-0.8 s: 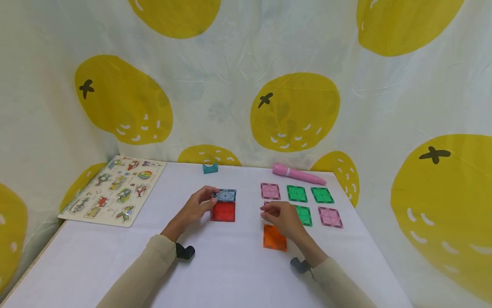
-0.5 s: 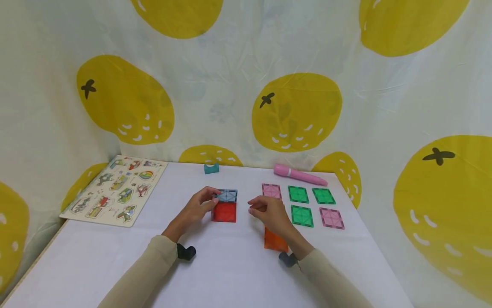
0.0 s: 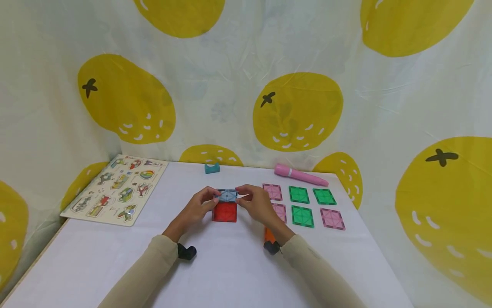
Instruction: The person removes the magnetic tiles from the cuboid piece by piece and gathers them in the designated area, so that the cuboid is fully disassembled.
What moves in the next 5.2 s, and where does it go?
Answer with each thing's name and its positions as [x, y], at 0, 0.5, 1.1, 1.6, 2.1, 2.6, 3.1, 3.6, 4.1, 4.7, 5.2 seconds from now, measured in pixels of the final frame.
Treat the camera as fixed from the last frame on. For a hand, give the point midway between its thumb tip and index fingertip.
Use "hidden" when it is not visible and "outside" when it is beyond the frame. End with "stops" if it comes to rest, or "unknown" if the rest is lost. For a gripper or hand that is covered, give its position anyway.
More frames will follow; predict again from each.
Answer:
light blue square magnetic tile: [228, 196] [227, 195] [231, 192] [243, 193] [260, 202] [280, 211] [303, 228] [308, 240] stops
pink square magnetic tile: [215, 204] [215, 204] [214, 204] [215, 204] [215, 204] [215, 204] [215, 204] [215, 204] [215, 204] [212, 205] [205, 208]
left hand: [223, 198] [224, 197] [224, 197] [224, 197] [225, 197] [224, 197] [224, 197] [225, 197] [225, 197] [220, 196] [207, 202]
right hand: [241, 195] [238, 190] [245, 188] [257, 188] [275, 195] [296, 204] [318, 219] [322, 231] [322, 231] [294, 215] [259, 211]

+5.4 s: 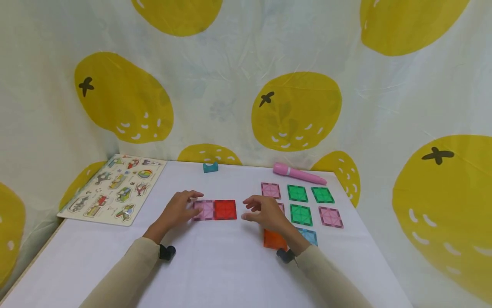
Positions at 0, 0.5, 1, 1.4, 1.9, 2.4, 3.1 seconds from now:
red square magnetic tile: [224, 210] [225, 209] [226, 211] [240, 208] [279, 215] [312, 230] [335, 243]
pink square magnetic tile: [203, 210] [203, 210] [204, 212] [210, 215] [230, 233] [256, 255] [274, 267]
left hand: [206, 204] [208, 212] [210, 214] [214, 217] [235, 236] [262, 257] [281, 268]
right hand: [247, 211] [232, 211] [231, 213] [245, 211] [285, 219] [318, 233] [343, 246]

